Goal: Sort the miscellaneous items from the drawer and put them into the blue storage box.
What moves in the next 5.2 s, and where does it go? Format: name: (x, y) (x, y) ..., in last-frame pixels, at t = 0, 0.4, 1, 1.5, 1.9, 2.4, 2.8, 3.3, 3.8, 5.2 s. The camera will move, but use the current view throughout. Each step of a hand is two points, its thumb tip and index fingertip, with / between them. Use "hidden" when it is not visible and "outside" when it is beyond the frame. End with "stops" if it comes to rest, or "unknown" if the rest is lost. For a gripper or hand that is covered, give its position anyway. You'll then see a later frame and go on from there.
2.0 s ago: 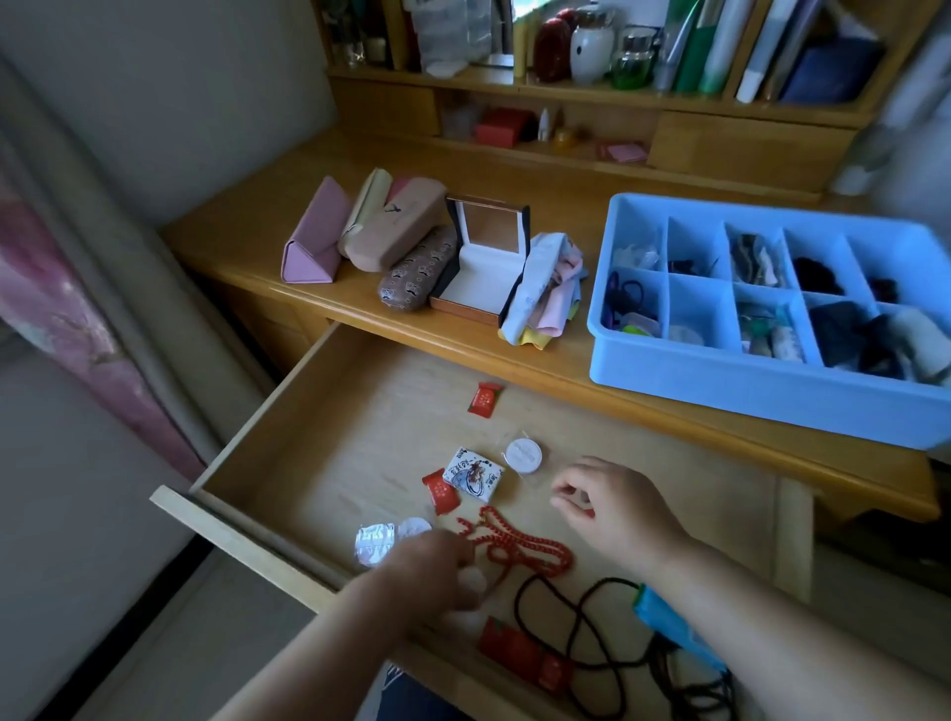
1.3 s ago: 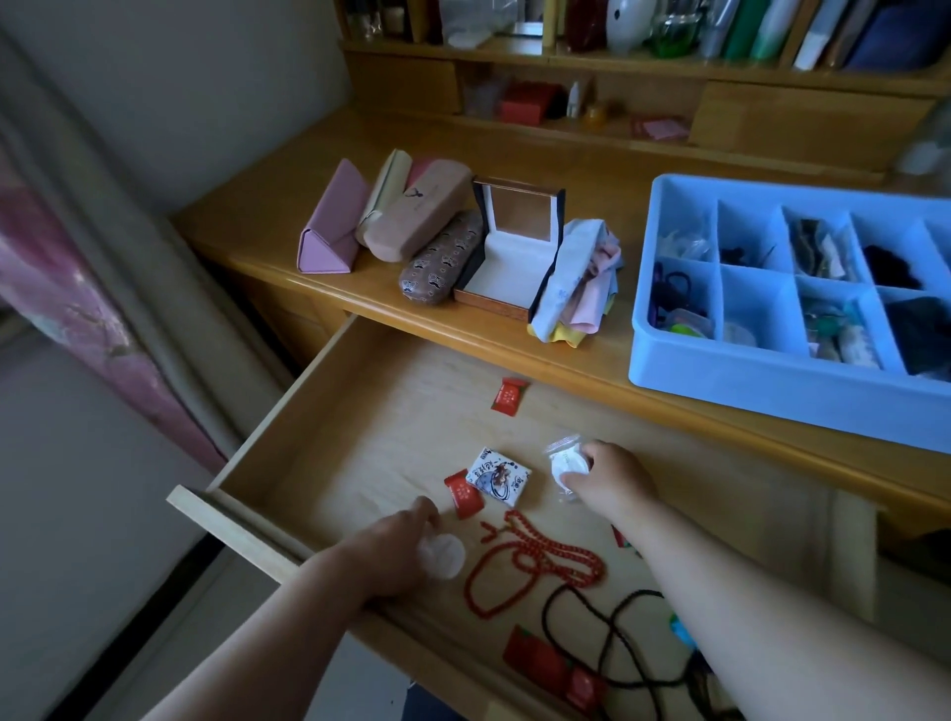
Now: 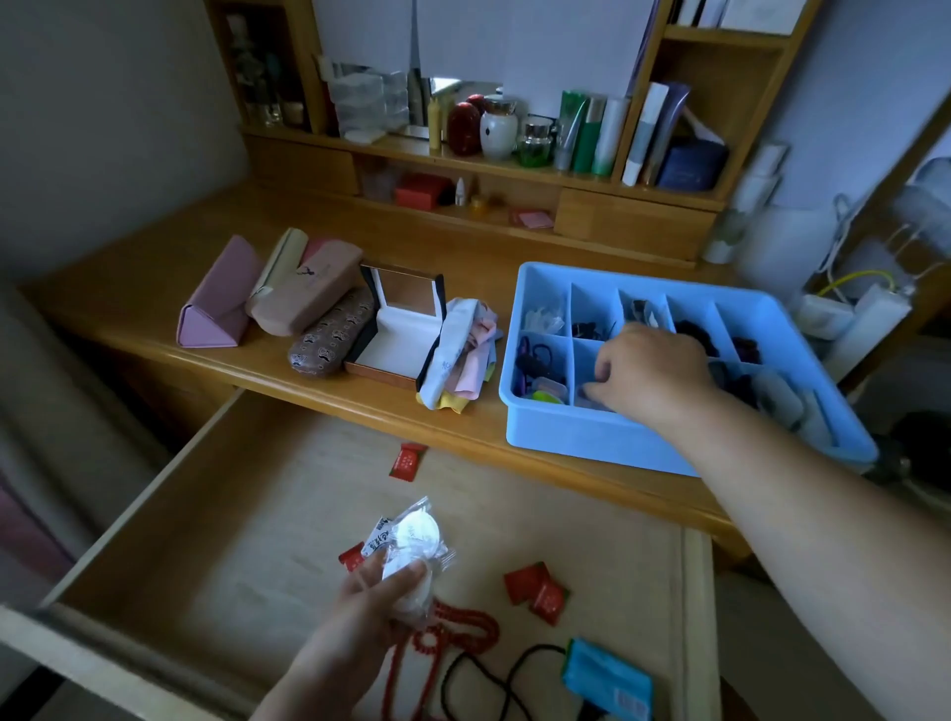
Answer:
wrapped white round tablet: (590, 418) (592, 394) (594, 397) (594, 397) hidden hidden hidden hidden hidden hidden
wrapped white round tablet: (418, 532) (423, 536) (452, 509) (636, 334) (593, 392) (596, 390) (599, 388) (599, 388) hidden hidden
wrapped white round tablet: (404, 569) (410, 569) (432, 549) (481, 553) (472, 582) (472, 554) (544, 514) (555, 488) (592, 366) (591, 367)
small white printed box: (379, 537) (379, 537) (379, 537) (379, 537) (379, 537) (379, 537) (379, 537) (379, 537) (379, 537) (408, 555)
left hand: (428, 574)/(437, 552) (434, 584)/(444, 552) (460, 555)/(466, 527) (505, 557)/(506, 546) (491, 590)/(489, 573) (497, 554)/(500, 548) (584, 526)/(540, 482) (589, 515)/(533, 462) (492, 566)/(484, 525) (392, 560)/(415, 510)
right hand: (584, 377)/(608, 380) (596, 402)/(598, 398) (568, 356)/(588, 353) (646, 336)/(658, 338) (597, 383)/(602, 388) (587, 391)/(596, 392) (559, 511)/(557, 495) (573, 470)/(573, 459) (604, 381)/(612, 373) (530, 580)/(525, 564)

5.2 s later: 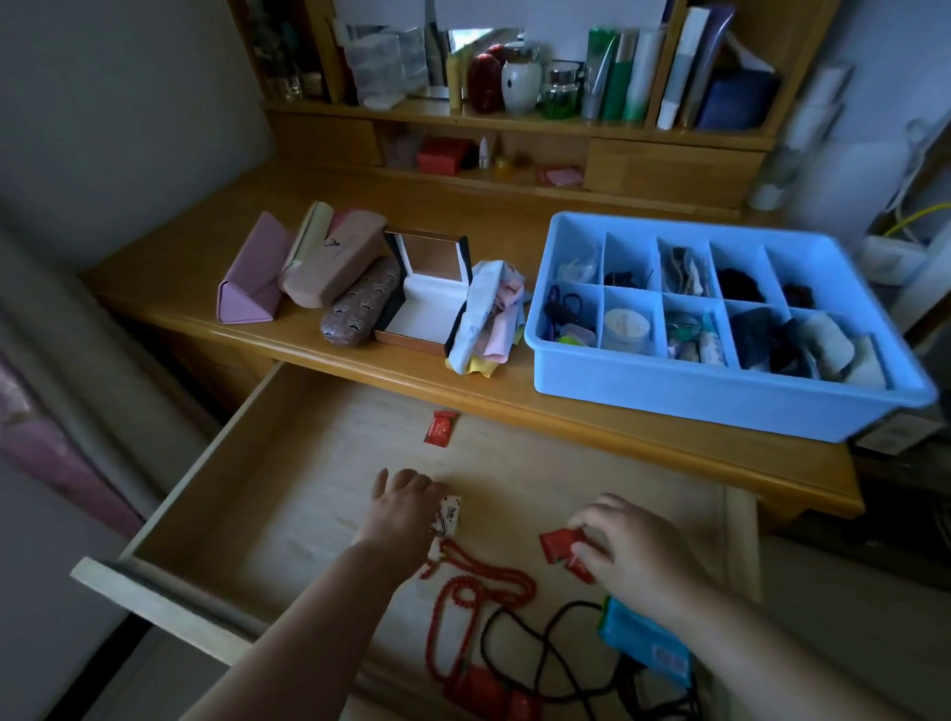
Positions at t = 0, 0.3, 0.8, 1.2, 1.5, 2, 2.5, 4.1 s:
small white printed box: (444, 516) (535, 488) (616, 342) (625, 348) (631, 354) stops
pair of small red packets: (566, 551) (566, 551) (566, 551) (566, 551) (566, 551) (562, 549) (589, 552) (616, 569)
bunch of small red packets: (492, 696) (492, 696) (492, 696) (492, 696) (492, 696) (492, 696) (509, 710) hidden
left hand: (430, 520)/(450, 473) (552, 520)/(536, 459) (447, 530)/(444, 485) (405, 523)/(401, 491) (410, 545)/(397, 526) (397, 533)/(423, 527) (486, 686)/(478, 664) (434, 438)/(437, 431)
right hand: (564, 538)/(559, 523) (530, 489)/(527, 465) (625, 338)/(621, 342) (611, 356)/(613, 332) (574, 485)/(564, 473) (566, 558)/(548, 516) (578, 562)/(578, 546) (574, 560)/(573, 560)

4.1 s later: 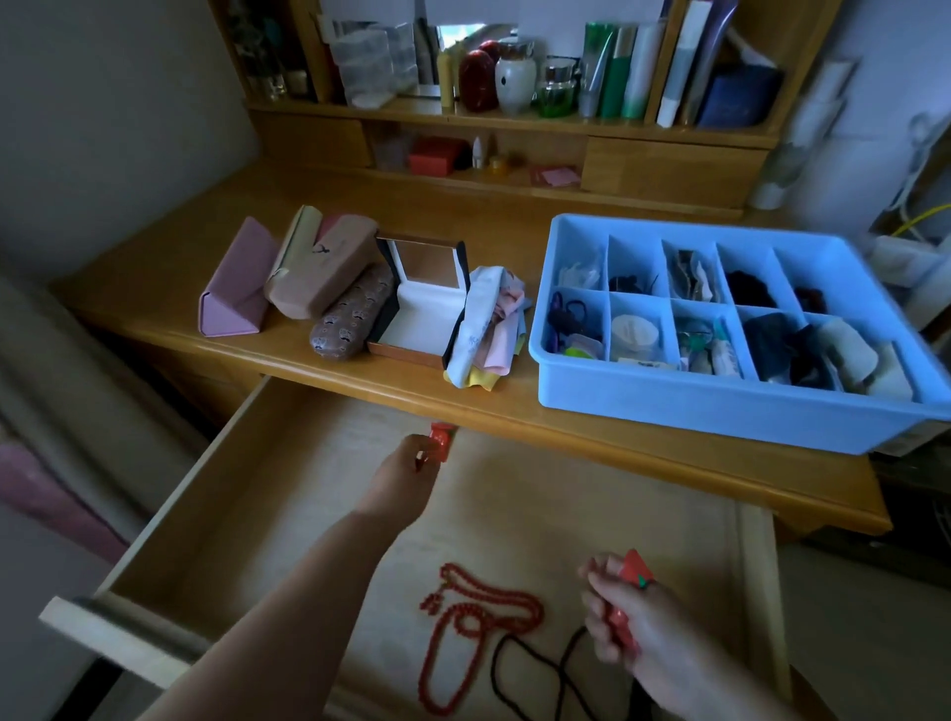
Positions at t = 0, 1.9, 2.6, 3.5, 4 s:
bunch of small red packets: hidden hidden (495, 537) (528, 518) (532, 525)

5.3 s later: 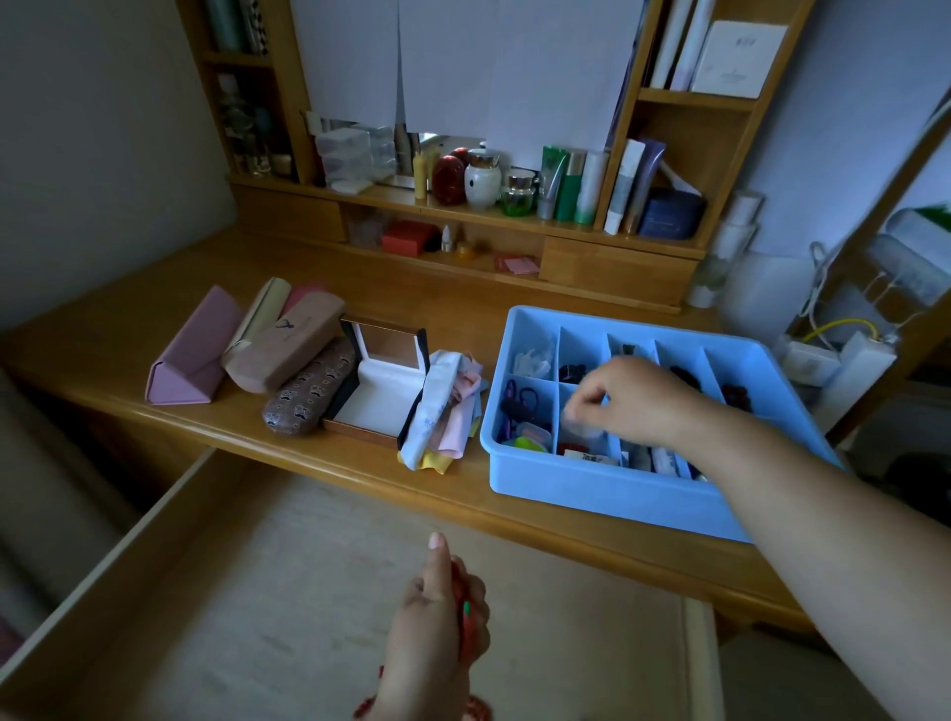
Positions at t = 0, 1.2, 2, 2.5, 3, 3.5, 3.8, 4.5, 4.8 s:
bunch of small red packets: (464, 617) (484, 604) (533, 587) (481, 612) (571, 541) (547, 548) (535, 552) (621, 398) (573, 450)
left hand: (437, 527)/(462, 572) (494, 557)/(506, 579) (611, 592)/(569, 608) (512, 603)/(523, 624) (587, 549)/(591, 542) (540, 561)/(512, 566) (532, 582)/(526, 548) (547, 464)/(562, 435) (532, 474)/(551, 440)
right hand: (571, 412)/(582, 430) (597, 445)/(586, 459) (590, 518)/(597, 519) (568, 442)/(568, 449) (564, 540)/(542, 501) (603, 415)/(609, 411) (590, 443)/(593, 453) (622, 396)/(622, 405) (575, 438)/(582, 445)

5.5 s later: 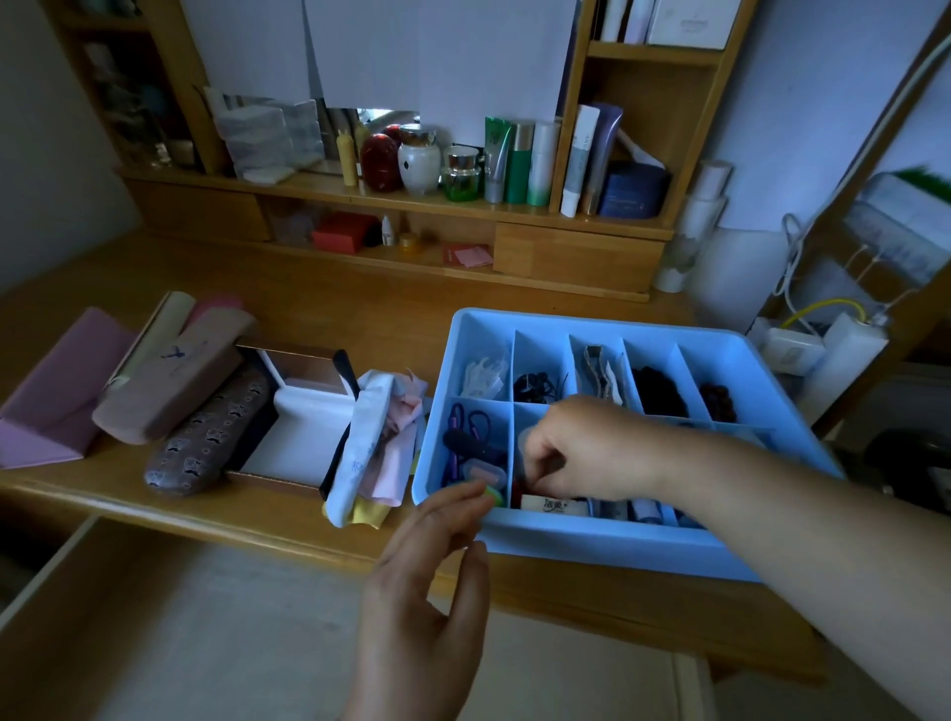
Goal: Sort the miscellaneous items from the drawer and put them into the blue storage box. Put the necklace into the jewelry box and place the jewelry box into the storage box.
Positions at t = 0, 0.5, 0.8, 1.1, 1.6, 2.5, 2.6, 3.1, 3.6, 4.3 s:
turquoise tissue pack: hidden outside outside outside (561, 720) (529, 431) (521, 432) (547, 316) stops
blue divided storage box: (624, 443) (624, 443) (624, 443) (624, 443) (624, 443) (624, 443) (624, 443) (624, 443) (618, 407) (606, 320)
left hand: (474, 543)/(501, 498) outside/(434, 720) outside outside outside/(553, 705) (579, 543)/(567, 485) (572, 533)/(564, 481) (529, 576)/(528, 478) (539, 540)/(505, 449) (532, 412)/(536, 341)
right hand: (529, 484)/(535, 494) outside outside outside (558, 713)/(566, 628) (536, 436)/(518, 405) (532, 439)/(525, 434) (657, 479)/(649, 423) (702, 549)/(716, 465) (653, 414)/(676, 335)

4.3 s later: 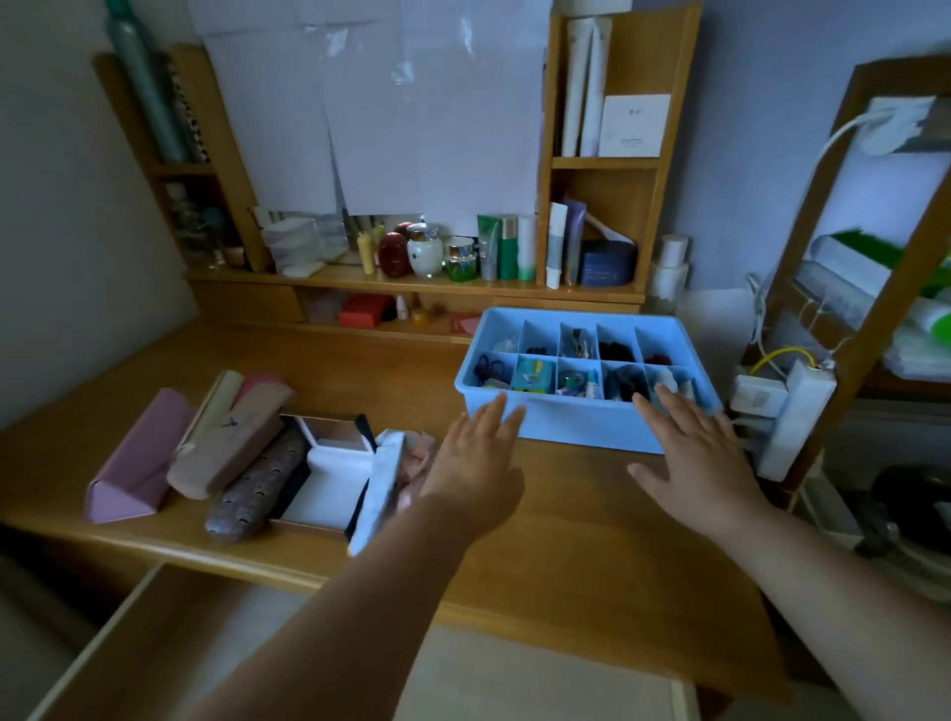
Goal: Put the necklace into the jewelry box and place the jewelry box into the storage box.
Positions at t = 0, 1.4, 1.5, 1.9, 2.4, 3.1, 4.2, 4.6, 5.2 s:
open brown jewelry box: (325, 477) (565, 527) (565, 536) stops
left hand: (518, 459)/(519, 399) (559, 607)/(571, 580) (529, 634)/(542, 609) outside outside (278, 692)/(280, 689) (349, 658)/(341, 706) outside outside
right hand: (624, 456)/(638, 388) (595, 500)/(609, 447) (616, 560)/(627, 513) outside outside outside (628, 688)/(606, 690) outside outside

